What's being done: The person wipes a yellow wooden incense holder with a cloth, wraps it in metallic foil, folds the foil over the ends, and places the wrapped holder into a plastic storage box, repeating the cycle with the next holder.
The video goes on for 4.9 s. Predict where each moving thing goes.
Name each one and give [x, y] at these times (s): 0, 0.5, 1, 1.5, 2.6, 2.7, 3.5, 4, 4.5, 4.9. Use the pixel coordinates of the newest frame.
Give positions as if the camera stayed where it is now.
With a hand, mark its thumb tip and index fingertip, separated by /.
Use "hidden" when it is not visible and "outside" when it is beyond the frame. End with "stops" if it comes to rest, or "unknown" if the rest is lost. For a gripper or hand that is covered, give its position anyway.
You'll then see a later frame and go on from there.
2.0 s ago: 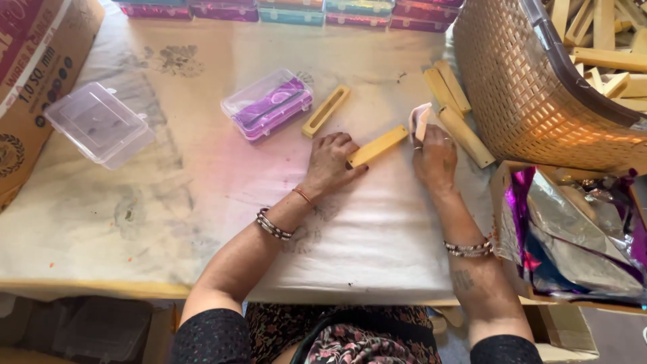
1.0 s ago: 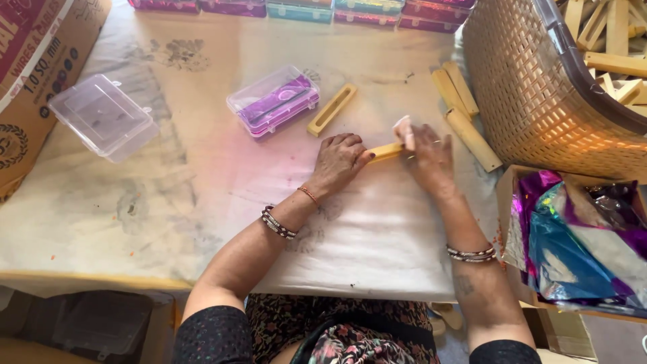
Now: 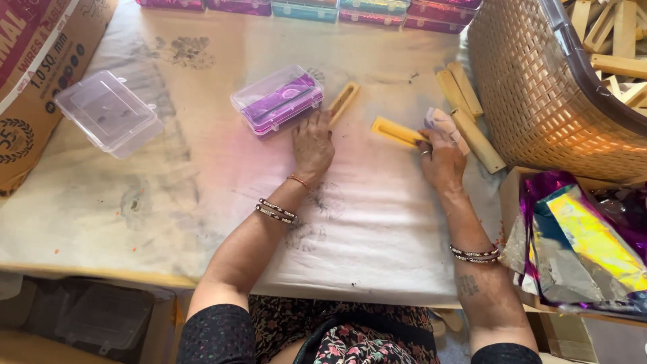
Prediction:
yellow wooden incense holder: [401, 133] [388, 141] [385, 144] [384, 146] [384, 146] [383, 146] [388, 144] stops
yellow wooden incense holder: [338, 107] [381, 152] [384, 152] [384, 154] [384, 156] [383, 154] stops
blue and silver holographic foil sheet: [586, 241] [586, 241] [586, 241] [586, 241] [586, 241] [586, 241] [586, 241] [586, 241] [586, 241] [570, 222]
left hand: [328, 134]/[330, 112] [350, 145]/[364, 120] [366, 152]/[366, 139] [364, 161]/[368, 140] [370, 136]/[368, 117] [374, 158]/[375, 129] [371, 140]/[370, 122] [366, 139]/[367, 121] [366, 141]/[366, 120] [367, 146]/[367, 124]
right hand: [420, 142]/[422, 131] [407, 152]/[408, 137] [401, 153]/[404, 142] [398, 154]/[401, 137] [407, 144]/[399, 129] [390, 164]/[391, 139] [412, 137]/[414, 126] [417, 136]/[419, 128] [515, 209]/[519, 206] [556, 247]/[590, 222]

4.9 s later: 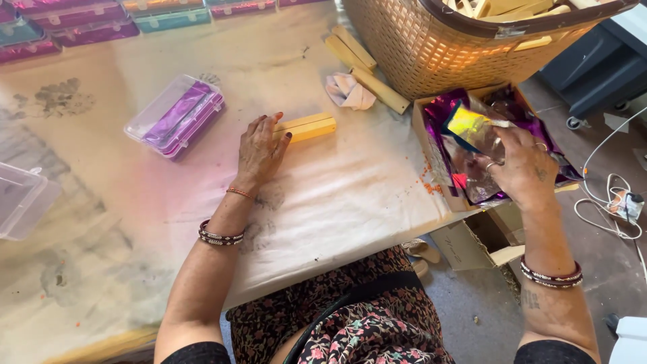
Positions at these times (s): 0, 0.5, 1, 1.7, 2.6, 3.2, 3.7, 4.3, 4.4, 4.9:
blue and silver holographic foil sheet: [480, 136] [484, 142] [487, 150] [477, 133] [489, 136] [489, 126] [489, 119] [495, 117] [496, 124] [496, 126]
purple and silver foil sheet: [450, 126] [450, 126] [450, 126] [450, 126] [458, 112] [452, 109] [454, 109] [460, 101] [456, 103] [459, 109]
left hand: [288, 135]/[279, 114] [289, 136]/[282, 117] [289, 136]/[283, 116] [332, 145]/[335, 130] [461, 150]/[457, 142] [455, 154]/[456, 135] [459, 149]/[466, 122] [469, 153]/[487, 138] [467, 159]/[479, 144] [465, 154]/[466, 152]
right hand: [478, 162]/[495, 130] [518, 139]/[521, 140] [486, 185]/[482, 164] [473, 176]/[476, 156] [472, 167]/[480, 153] [475, 155]/[482, 140] [487, 160]/[486, 151] [486, 150]/[485, 142] [484, 152]/[487, 146] [486, 140]/[485, 127]

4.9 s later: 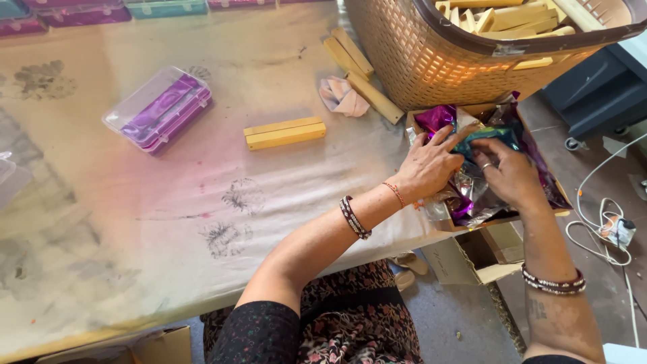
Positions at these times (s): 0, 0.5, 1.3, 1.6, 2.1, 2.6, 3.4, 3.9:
blue and silver holographic foil sheet: [485, 145] [470, 135] [466, 128] [463, 127] [464, 139] [488, 155] hidden hidden
purple and silver foil sheet: [443, 125] [444, 123] [445, 115] [442, 114] [466, 120] [466, 120] [466, 120] [476, 128]
left hand: [451, 171]/[453, 168] [450, 169]/[469, 160] [455, 157]/[463, 151] [456, 157]/[462, 152] [439, 172]/[443, 165] [436, 158]/[452, 137] [456, 200]/[447, 189] [452, 185]/[449, 183]
right hand: [475, 158]/[474, 144] [471, 158]/[476, 136] [476, 153]/[474, 131] [475, 156]/[476, 132] [477, 148]/[482, 137] [519, 141]/[519, 136] [527, 127]/[538, 119] [488, 141]/[492, 134]

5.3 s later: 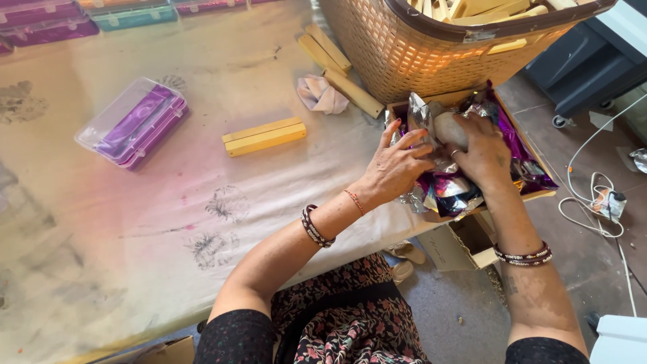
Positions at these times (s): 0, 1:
purple and silver foil sheet: [425, 136] [424, 169]
left hand: [418, 172]/[430, 168] [401, 143]/[409, 135]

